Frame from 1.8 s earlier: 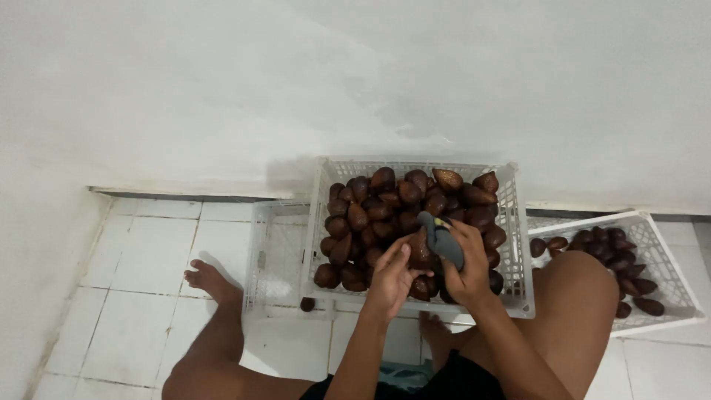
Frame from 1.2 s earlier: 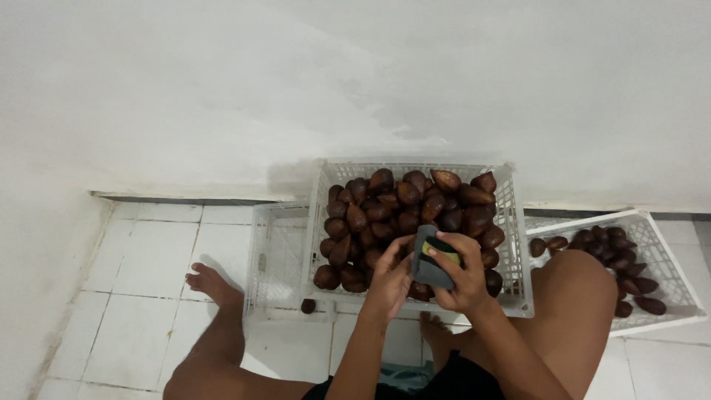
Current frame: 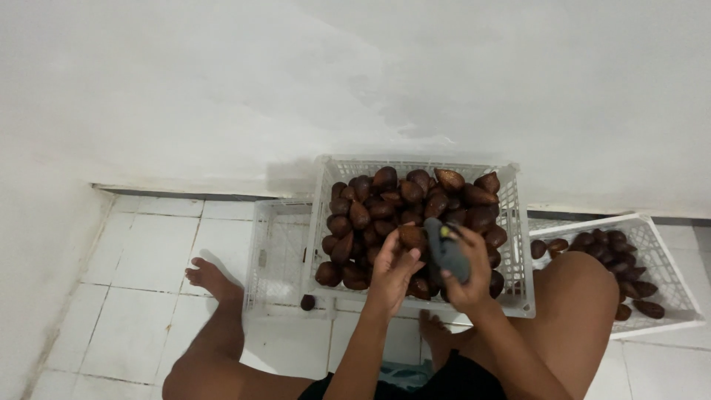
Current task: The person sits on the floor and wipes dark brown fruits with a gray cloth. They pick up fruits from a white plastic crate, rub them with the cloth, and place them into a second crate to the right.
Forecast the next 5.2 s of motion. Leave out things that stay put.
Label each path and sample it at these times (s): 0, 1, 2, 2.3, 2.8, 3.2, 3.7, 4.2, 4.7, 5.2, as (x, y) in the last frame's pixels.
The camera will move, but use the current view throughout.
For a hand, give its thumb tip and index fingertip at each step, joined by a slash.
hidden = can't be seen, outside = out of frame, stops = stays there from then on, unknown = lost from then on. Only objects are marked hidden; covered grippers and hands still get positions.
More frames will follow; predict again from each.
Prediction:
gray cloth: (446, 251) (401, 278) (424, 267) (400, 268) (301, 296) (269, 306) (306, 286) (314, 277) (308, 269) (234, 285)
dark brown snake fruit: (412, 237) (394, 238) (397, 256) (352, 256) (261, 287) (245, 296) (291, 282) (307, 282) (297, 275) (297, 272)
left hand: (417, 250)/(411, 225) (374, 235)/(410, 228) (417, 262)/(397, 246) (374, 262)/(350, 247) (242, 276)/(257, 268) (194, 254)/(200, 248) (172, 245)/(176, 239) (173, 246)/(175, 239) (200, 249)/(201, 242) (228, 261)/(220, 247)
right hand: (443, 268)/(449, 235) (423, 317)/(396, 268) (429, 245)/(420, 244) (408, 251)/(401, 241) (292, 278)/(292, 273) (256, 287)/(260, 292) (288, 275)/(318, 274) (303, 281)/(322, 269) (301, 273)/(317, 264) (230, 284)/(246, 255)

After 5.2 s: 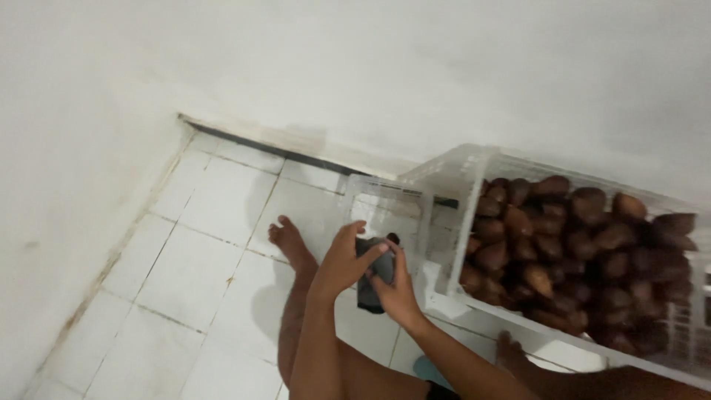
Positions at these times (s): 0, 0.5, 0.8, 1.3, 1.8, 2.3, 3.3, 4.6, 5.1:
gray cloth: (374, 273) (463, 295) (533, 289) (644, 293) outside (668, 287) outside (668, 277) (668, 291)
dark brown snake fruit: hidden hidden hidden hidden hidden hidden hidden (628, 260) (662, 269)
left hand: (387, 248)/(364, 227) (441, 243)/(439, 275) (496, 232)/(500, 224) (677, 317)/(658, 267) (699, 290)/(675, 311) (627, 240)/(589, 257) (631, 270)/(616, 253) (634, 275)/(626, 253) (645, 276)/(653, 252)
right hand: (368, 271)/(382, 241) (459, 339)/(467, 275) (553, 322)/(548, 299) (658, 289)/(649, 282) outside/(695, 271) (686, 313)/(685, 288) outside (649, 300)/(706, 249) (656, 300)/(677, 291)

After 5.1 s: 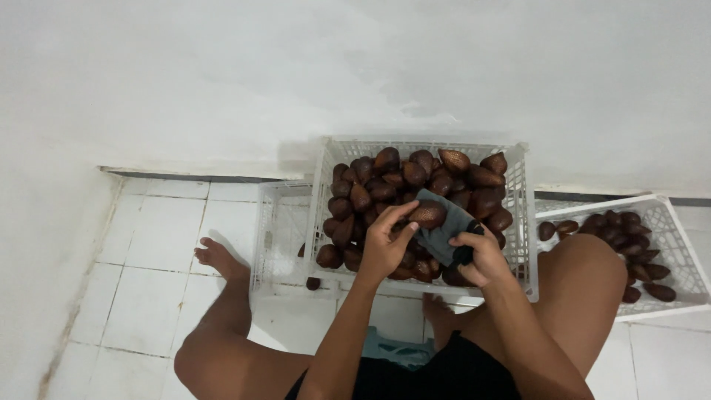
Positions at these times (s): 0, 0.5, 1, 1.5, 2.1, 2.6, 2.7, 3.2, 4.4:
gray cloth: (448, 230) (450, 229) (447, 228) (446, 229) (442, 238) (441, 239) (441, 239) (524, 234) hidden
dark brown snake fruit: (428, 214) (430, 212) (429, 211) (427, 211) (429, 211) (428, 213) (428, 213) (525, 215) (615, 289)
left hand: (417, 224)/(419, 203) (420, 221)/(419, 202) (416, 223)/(418, 197) (417, 222)/(417, 197) (420, 212)/(411, 201) (418, 213)/(411, 202) (418, 213)/(412, 202) (506, 234)/(507, 206) (591, 224)/(594, 219)
right hand: (440, 240)/(455, 228) (439, 239)/(452, 221) (436, 240)/(440, 211) (437, 241)/(441, 207) (437, 233)/(440, 197) (436, 229)/(439, 202) (435, 229)/(438, 202) (524, 230)/(545, 199) (597, 288)/(609, 289)

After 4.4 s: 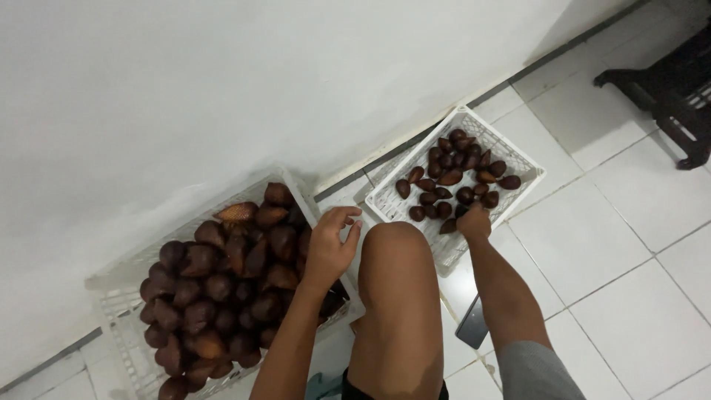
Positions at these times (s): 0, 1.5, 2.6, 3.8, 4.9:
gray cloth: hidden (423, 125) (408, 136) (184, 389) (199, 357)
dark brown snake fruit: hidden (476, 137) (481, 129) (183, 336) (199, 350)
left hand: (358, 220)/(360, 212) (424, 108)/(411, 109) (408, 122)/(401, 120) (149, 380)/(170, 352) (200, 350)/(200, 327)
right hand: (464, 216)/(474, 209) (468, 132)/(471, 127) (504, 117)/(472, 124) (199, 346)/(171, 313) (210, 380)/(192, 333)

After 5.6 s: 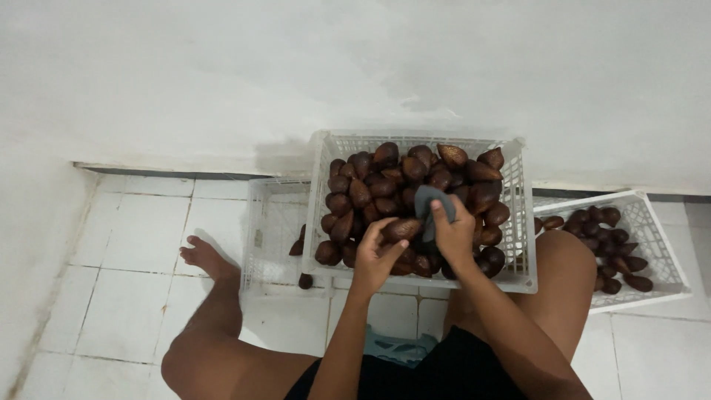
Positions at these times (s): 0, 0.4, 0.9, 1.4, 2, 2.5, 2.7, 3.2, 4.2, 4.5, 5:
gray cloth: (431, 208) (417, 226) (423, 216) (440, 210) (442, 225) (408, 225) (406, 223) (403, 238) (395, 238) (397, 239) (409, 238)
dark brown snake fruit: (402, 229) (399, 236) (402, 235) (407, 234) (412, 244) (387, 236) (388, 232) (382, 245) hidden hidden (391, 230)
left hand: (405, 239)/(397, 219) (404, 248)/(399, 235) (407, 246)/(401, 231) (409, 247)/(403, 232) (418, 255)/(414, 236) (398, 241)/(392, 223) (400, 241)/(391, 223) (396, 244)/(396, 232) (398, 251)/(388, 227) (398, 250)/(395, 240) (394, 242)/(383, 231)
right hand: (435, 202)/(433, 211) (414, 228)/(414, 210) (423, 219)/(426, 198) (436, 206)/(445, 193) (457, 197)/(428, 203) (428, 206)/(411, 202) (402, 228)/(407, 201) (392, 246)/(395, 216) (384, 256)/(386, 219) (386, 248)/(393, 216) (419, 219)/(409, 213)

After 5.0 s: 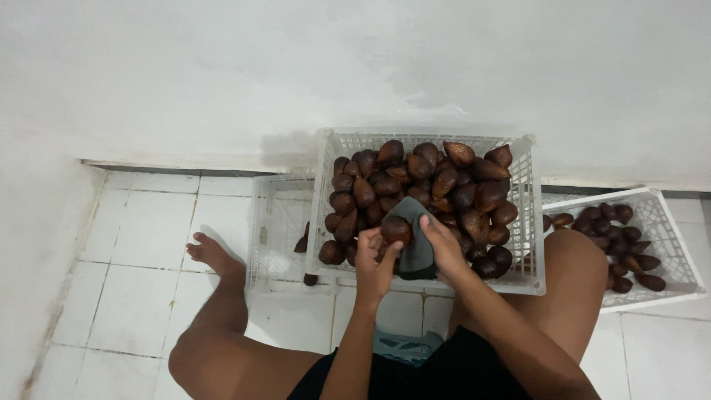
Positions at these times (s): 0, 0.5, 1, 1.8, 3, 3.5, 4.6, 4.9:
gray cloth: (413, 237) (394, 240) (390, 238) (422, 239) (413, 225) (413, 224) (413, 228) (419, 224)
dark brown snake fruit: (396, 229) (381, 252) (385, 243) (391, 230) (405, 237) (398, 225) (380, 227) (384, 220)
left hand: (398, 242)/(386, 230) (396, 250)/(390, 229) (383, 245)/(387, 243) (383, 243)/(377, 236) (402, 248)/(401, 241) (398, 241)/(388, 236) (393, 235)/(371, 222) (391, 237)/(380, 217)
right hand: (424, 218)/(414, 212) (388, 252)/(386, 219) (379, 254)/(373, 221) (419, 208)/(405, 211) (408, 208)/(400, 206) (419, 199)/(409, 209) (428, 207)/(418, 201) (436, 204)/(436, 196)

